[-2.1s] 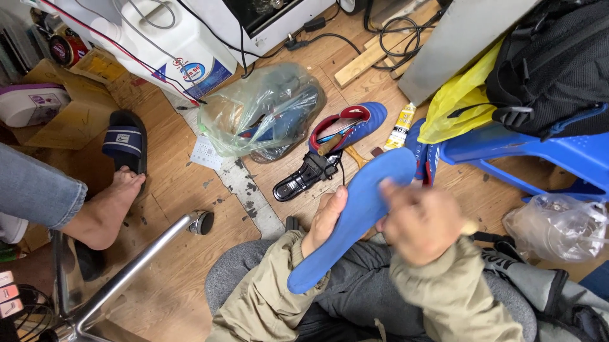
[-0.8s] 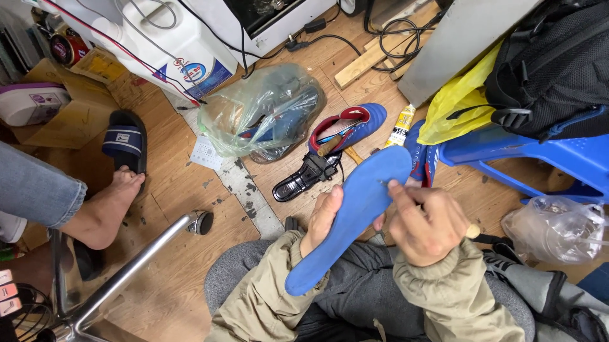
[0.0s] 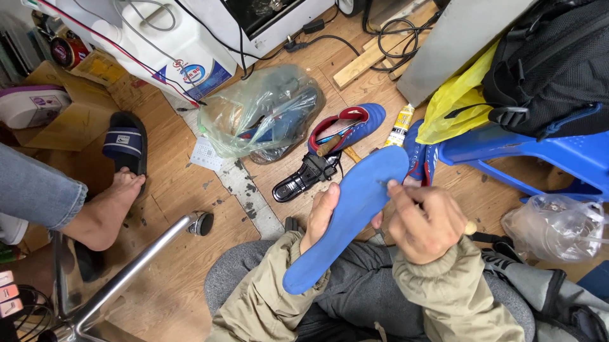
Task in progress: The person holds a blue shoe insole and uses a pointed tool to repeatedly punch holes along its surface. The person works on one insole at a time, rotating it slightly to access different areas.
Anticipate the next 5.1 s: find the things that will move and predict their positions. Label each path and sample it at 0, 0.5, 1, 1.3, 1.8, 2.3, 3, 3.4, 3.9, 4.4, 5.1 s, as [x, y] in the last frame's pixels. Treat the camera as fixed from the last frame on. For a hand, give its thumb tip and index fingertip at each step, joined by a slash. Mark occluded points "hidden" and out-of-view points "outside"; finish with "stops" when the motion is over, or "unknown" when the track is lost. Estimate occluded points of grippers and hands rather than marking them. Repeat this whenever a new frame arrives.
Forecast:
wooden-handled metal awl: [427, 206] [428, 201] [429, 200] [423, 207] [424, 207] [428, 200] [426, 204] [442, 199] [437, 206] [441, 205] [444, 205]
left hand: [342, 175]/[358, 214] [341, 174]/[358, 219] [346, 174]/[361, 218] [346, 175]/[359, 216] [352, 179]/[362, 213] [345, 178]/[362, 222] [352, 177]/[358, 220] [344, 178]/[362, 226] [344, 181]/[362, 227] [345, 186]/[363, 229] [341, 196]/[380, 178]
right hand: [408, 201]/[387, 185] [411, 192]/[389, 181] [410, 194]/[389, 179] [405, 204]/[384, 189] [408, 200]/[387, 187] [411, 188]/[391, 180] [410, 194]/[391, 184] [426, 189]/[406, 184] [414, 202]/[393, 197] [420, 202]/[396, 193] [424, 198]/[400, 192]

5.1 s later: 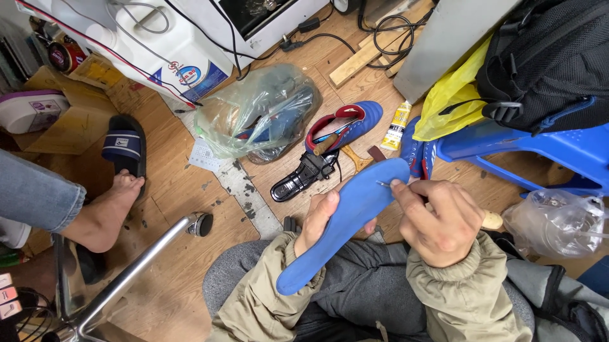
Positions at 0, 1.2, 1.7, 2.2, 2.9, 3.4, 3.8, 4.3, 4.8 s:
wooden-handled metal awl: [438, 202] [430, 207] [431, 207] [422, 205] [427, 203] [450, 198] [440, 202] [438, 207] [434, 208]
left hand: [334, 195]/[374, 176] [352, 208]/[373, 224] [345, 201]/[373, 226] [343, 197]/[378, 221] [346, 197]/[375, 221] [342, 179]/[364, 220] [338, 182]/[360, 228] [345, 181]/[359, 230] [344, 181]/[363, 229]
right hand: [417, 196]/[393, 191] [388, 186]/[384, 187] [396, 184]/[388, 186] [388, 177]/[383, 181] [389, 181]/[388, 178] [431, 180]/[432, 167] [406, 190]/[388, 194] [396, 193]/[384, 193] [392, 194]/[383, 197]

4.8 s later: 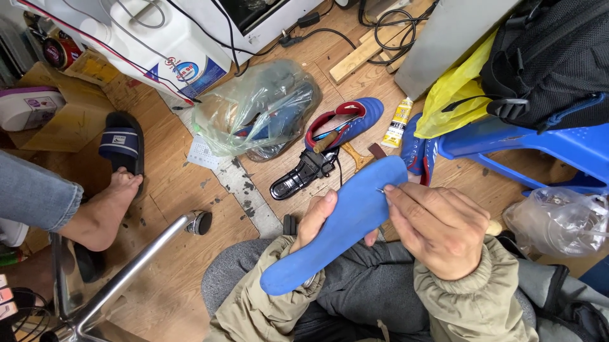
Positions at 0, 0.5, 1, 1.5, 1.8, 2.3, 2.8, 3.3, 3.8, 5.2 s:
left hand: [344, 181]/[365, 231] [337, 196]/[377, 213] [340, 194]/[366, 237] [338, 190]/[372, 229] [343, 189]/[373, 224] [344, 187]/[369, 225] [344, 190]/[367, 230] [340, 194]/[362, 232] [340, 189]/[361, 225] [339, 191]/[370, 227]

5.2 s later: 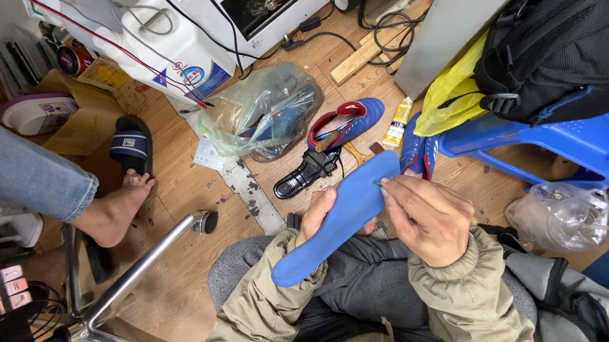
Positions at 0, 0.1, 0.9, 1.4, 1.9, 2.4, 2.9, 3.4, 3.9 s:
left hand: [338, 185]/[368, 218] [338, 185]/[365, 218] [344, 185]/[370, 214] [339, 191]/[374, 198] [338, 189]/[380, 195] [341, 184]/[371, 209] [352, 182]/[363, 219] [345, 183]/[359, 223] [341, 192]/[374, 222]

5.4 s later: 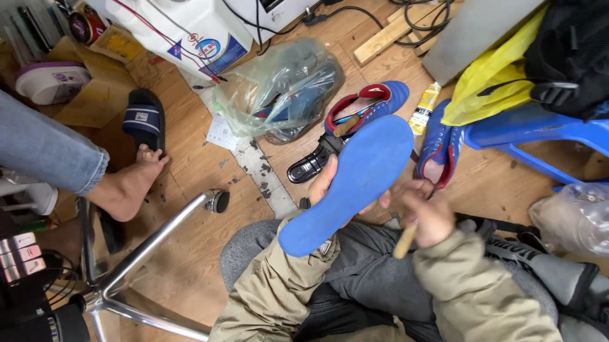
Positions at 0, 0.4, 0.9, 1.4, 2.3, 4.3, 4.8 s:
blue shoe insole: [348, 186] [339, 186] [321, 186] [337, 197] [339, 174] [350, 192] [348, 190]
wooden-handled metal awl: [413, 226] [376, 244] [442, 160] [448, 167] [468, 165] [463, 163] [470, 161]
left hand: [340, 198]/[328, 145] [304, 153]/[364, 149] [309, 150]/[360, 162] [343, 154]/[392, 177] [377, 186]/[392, 184] [370, 197]/[384, 178] [358, 187]/[385, 177]
right hand: [396, 191]/[404, 190] [357, 209]/[365, 208] [437, 139]/[425, 138] [416, 162]/[425, 176] [464, 161]/[462, 153] [457, 155]/[430, 164] [452, 154]/[431, 160]

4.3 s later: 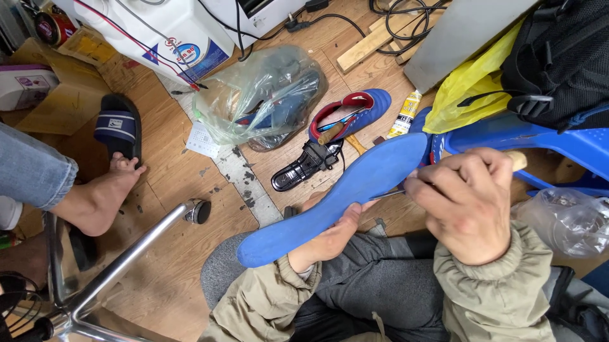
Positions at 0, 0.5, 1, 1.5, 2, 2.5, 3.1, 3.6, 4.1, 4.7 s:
blue shoe insole: [335, 204] [333, 203] [330, 202] [327, 199] [327, 197] [326, 196] [324, 196] [320, 192] stops
wooden-handled metal awl: [445, 179] [452, 177] [439, 180] [431, 180] [426, 182] [427, 182] [433, 177] [430, 179] [418, 186] [412, 187]
left hand: [354, 209]/[369, 189] [343, 199]/[369, 188] [361, 214]/[373, 187] [358, 208]/[379, 186] [360, 209]/[379, 185] [362, 208]/[381, 184] [362, 205]/[384, 187] [354, 203]/[381, 189] [338, 202]/[375, 180] [339, 195]/[375, 177]
right hand: [439, 170]/[413, 179] [435, 169]/[414, 176] [432, 169]/[407, 179] [427, 173]/[402, 180] [410, 174]/[396, 182] [423, 178]/[397, 186] [421, 178]/[393, 183] [416, 180]/[396, 180] [400, 183]/[390, 188] [391, 177]/[386, 190]

